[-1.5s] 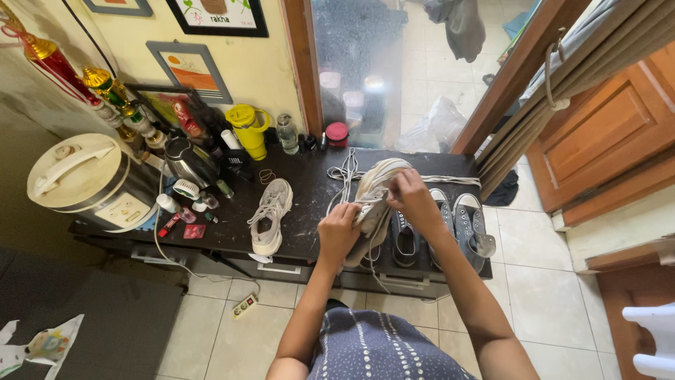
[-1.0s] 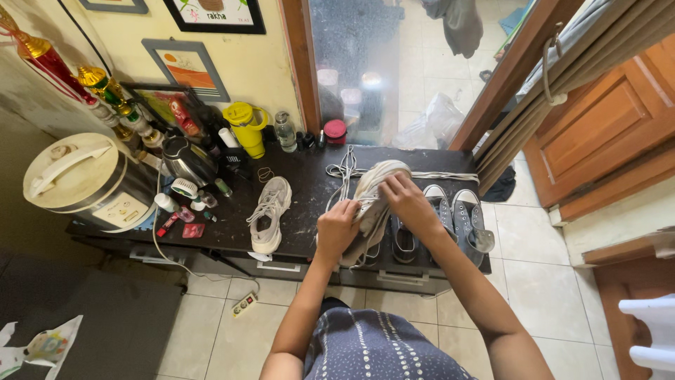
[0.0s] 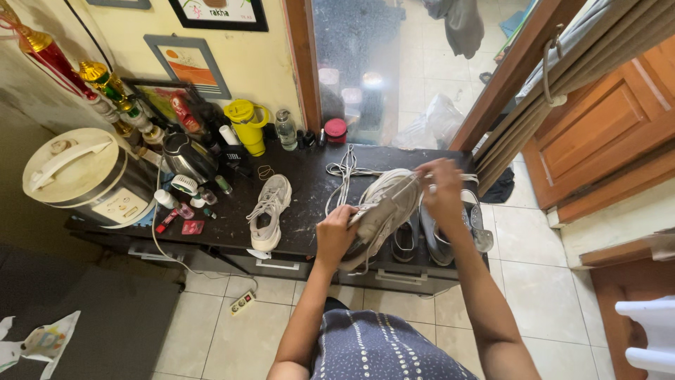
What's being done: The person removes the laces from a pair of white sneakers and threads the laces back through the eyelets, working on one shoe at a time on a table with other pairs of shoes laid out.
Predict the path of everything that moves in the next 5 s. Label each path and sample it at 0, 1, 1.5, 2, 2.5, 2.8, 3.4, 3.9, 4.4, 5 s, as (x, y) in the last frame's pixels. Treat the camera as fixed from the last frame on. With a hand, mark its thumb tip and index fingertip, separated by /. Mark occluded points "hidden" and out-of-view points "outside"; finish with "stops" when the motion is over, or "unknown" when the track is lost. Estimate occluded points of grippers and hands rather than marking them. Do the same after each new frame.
white sneaker: (382, 213) (372, 210) (376, 210) (375, 210) (369, 215) (364, 207) (345, 187) (326, 179) (313, 174) (307, 175)
white shoelace: (388, 194) (371, 201) (396, 187) (375, 200) (375, 198) (385, 186) (354, 179) (343, 160) (319, 163) (310, 163)
left hand: (357, 218)/(355, 210) (356, 220)/(355, 210) (354, 218)/(351, 209) (358, 222)/(357, 211) (349, 222)/(346, 213) (343, 215)/(341, 207) (331, 196)/(329, 185) (311, 186)/(308, 176) (300, 182)/(299, 170) (297, 183)/(294, 173)
right hand: (419, 178)/(419, 173) (382, 199)/(385, 193) (429, 171)/(434, 169) (393, 197)/(390, 190) (391, 182)/(393, 178) (419, 168)/(423, 164) (368, 172)/(368, 164) (357, 154)/(355, 138) (329, 159)/(329, 154) (326, 162)/(322, 149)

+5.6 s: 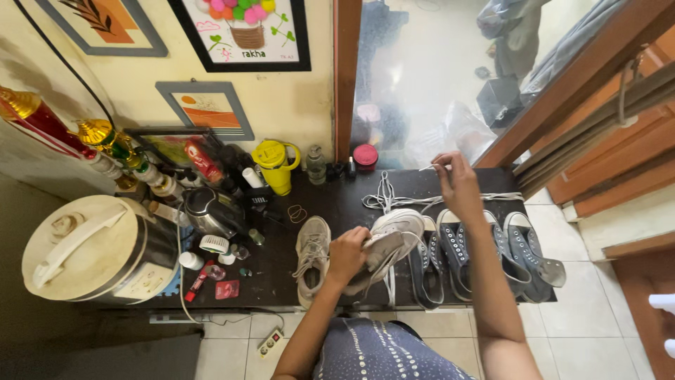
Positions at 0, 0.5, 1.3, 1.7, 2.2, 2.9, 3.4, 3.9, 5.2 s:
white sneaker: (385, 247) (398, 235) (420, 243) (415, 257) (398, 268) (372, 273) (406, 263) (405, 263) (407, 276)
white shoelace: (413, 211) (419, 207) (449, 223) (434, 240) (444, 244) (451, 235) (419, 245) (419, 248) (447, 250)
left hand: (370, 244)/(369, 236) (385, 232)/(377, 232) (419, 258)/(413, 254) (403, 268)/(399, 266) (388, 269)/(381, 270) (366, 275)/(360, 277) (396, 276)/(390, 276) (400, 279)/(393, 279) (397, 282)/(390, 281)
right hand: (434, 168)/(436, 164) (470, 195)/(473, 183) (442, 234)/(449, 230) (447, 241)/(451, 238) (489, 226)/(487, 227) (562, 199)/(561, 200) (437, 260)/(440, 242) (434, 263)/(437, 252) (482, 232)/(480, 231)

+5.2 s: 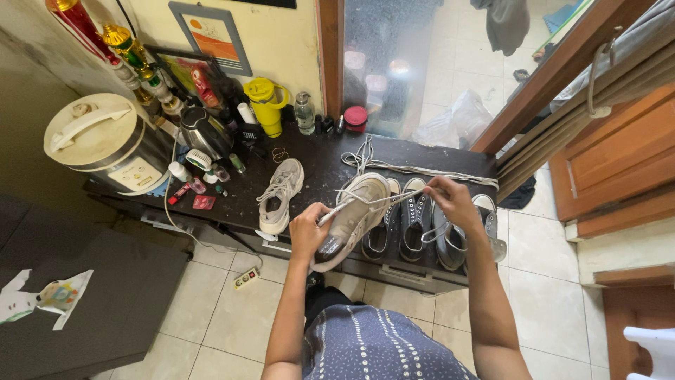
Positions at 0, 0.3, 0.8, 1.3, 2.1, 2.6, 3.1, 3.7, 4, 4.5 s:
white sneaker: (352, 218) (346, 219) (299, 213) (315, 216) (316, 206) stops
white shoelace: (388, 198) (391, 197) (441, 182) (427, 197) (414, 190) (354, 171) (348, 187) (362, 235) (363, 275) (331, 276)
left hand: (334, 214)/(329, 212) (329, 210)/(323, 209) (281, 203)/(275, 205) (308, 197)/(299, 201) (312, 186)/(305, 182) (340, 204)/(344, 182) (292, 189)/(297, 192) (289, 216)/(297, 221) (287, 260)/(289, 265) (237, 255)/(243, 253)
right hand: (422, 187)/(423, 188) (438, 181)/(438, 183) (462, 172)/(462, 174) (440, 195)/(438, 198) (413, 188)/(411, 187) (360, 165)/(357, 154) (389, 168)/(387, 161) (443, 242)/(429, 230) (469, 276)/(457, 258) (463, 274)/(447, 261)

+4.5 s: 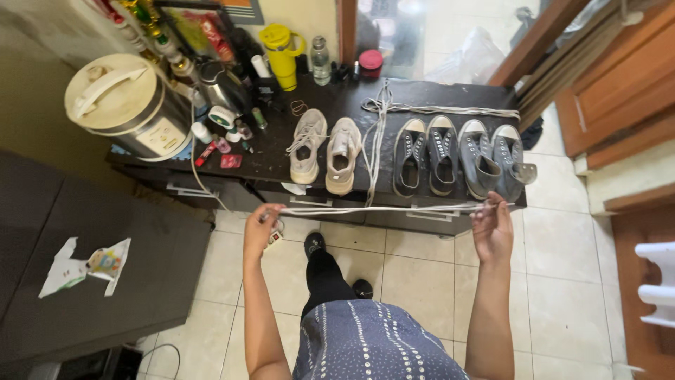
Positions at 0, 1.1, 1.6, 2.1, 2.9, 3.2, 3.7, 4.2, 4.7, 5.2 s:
white sneaker: (307, 146) (307, 146) (307, 146) (307, 146) (306, 140) (316, 120) (386, 97) (418, 123) (412, 129) (393, 117)
white shoelace: (378, 209) (288, 182) (289, 143) (287, 136) stops
white shoelace: (305, 139) (305, 139) (305, 139) (305, 139) (305, 139) (320, 119) (389, 104) (422, 121) (421, 136) (425, 132)
left hand: (283, 200)/(287, 199) (265, 134)/(263, 134) (297, 80)/(292, 82) (297, 78)/(295, 68) (297, 130)/(302, 129) (301, 125)/(304, 116) (370, 124)/(365, 92) (405, 136)/(402, 117) (400, 145)/(397, 125) (382, 136)/(379, 117)
right hand: (509, 189)/(492, 180) (364, 157)/(357, 158) (359, 142)/(353, 142) (347, 144)/(342, 144) (301, 135)/(313, 130) (318, 126)/(327, 120) (388, 126)/(398, 112) (432, 138)/(456, 127) (439, 156)/(436, 157) (509, 130)/(511, 132)

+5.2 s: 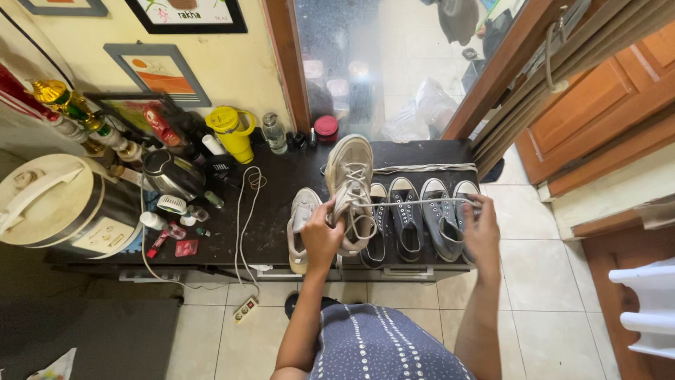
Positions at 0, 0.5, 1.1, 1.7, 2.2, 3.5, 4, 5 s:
white sneaker: (350, 192) (381, 178) (364, 164) (388, 172) (376, 168) (390, 183) (388, 186) (361, 184)
white shoelace: (385, 203) (388, 191) (390, 191) (394, 180) (386, 195) (390, 196) (391, 199) (380, 198)
left hand: (340, 217)/(334, 198) (367, 211)/(364, 190) (351, 194)/(344, 175) (372, 201)/(368, 181) (365, 197)/(359, 178) (359, 205)/(365, 188) (360, 206)/(366, 189) (336, 200)/(339, 184)
right hand: (464, 201)/(468, 201) (387, 209)/(396, 200) (493, 193)/(481, 204) (396, 210)/(408, 198) (402, 238)/(402, 236) (395, 205)/(390, 208) (396, 195)/(395, 215) (415, 207)/(424, 213)

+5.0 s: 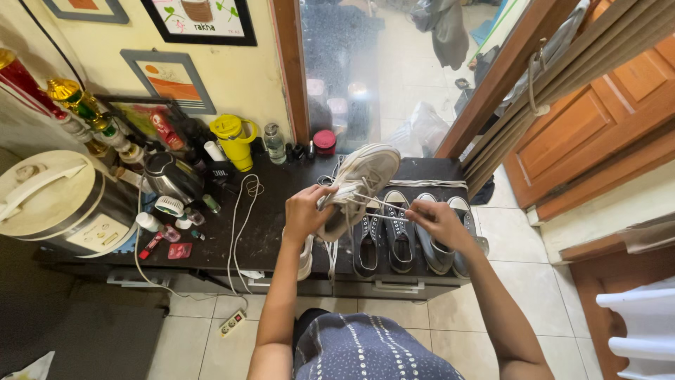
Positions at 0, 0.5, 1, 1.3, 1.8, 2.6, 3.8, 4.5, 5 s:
white sneaker: (358, 190) (329, 193) (350, 195) (336, 208) (323, 234) (343, 238) (428, 238) (434, 242) (439, 246)
white shoelace: (374, 205) (355, 192) (347, 200) (335, 214) (331, 238) (346, 251) (430, 243) (457, 249) (443, 257)
left hand: (332, 204)/(336, 189) (311, 213)/(309, 198) (330, 217)/(329, 201) (316, 232)/(317, 215) (301, 258)/(300, 240) (318, 259)/(320, 242) (402, 257)/(407, 240) (407, 266)/(411, 249) (412, 272)/(417, 253)
right hand: (408, 215)/(417, 221) (423, 198)/(430, 209) (356, 223)/(351, 206) (339, 233)/(335, 223) (340, 242)/(344, 240) (363, 255)/(365, 257) (428, 260)/(431, 254) (482, 255)/(490, 237) (441, 266)/(444, 263)

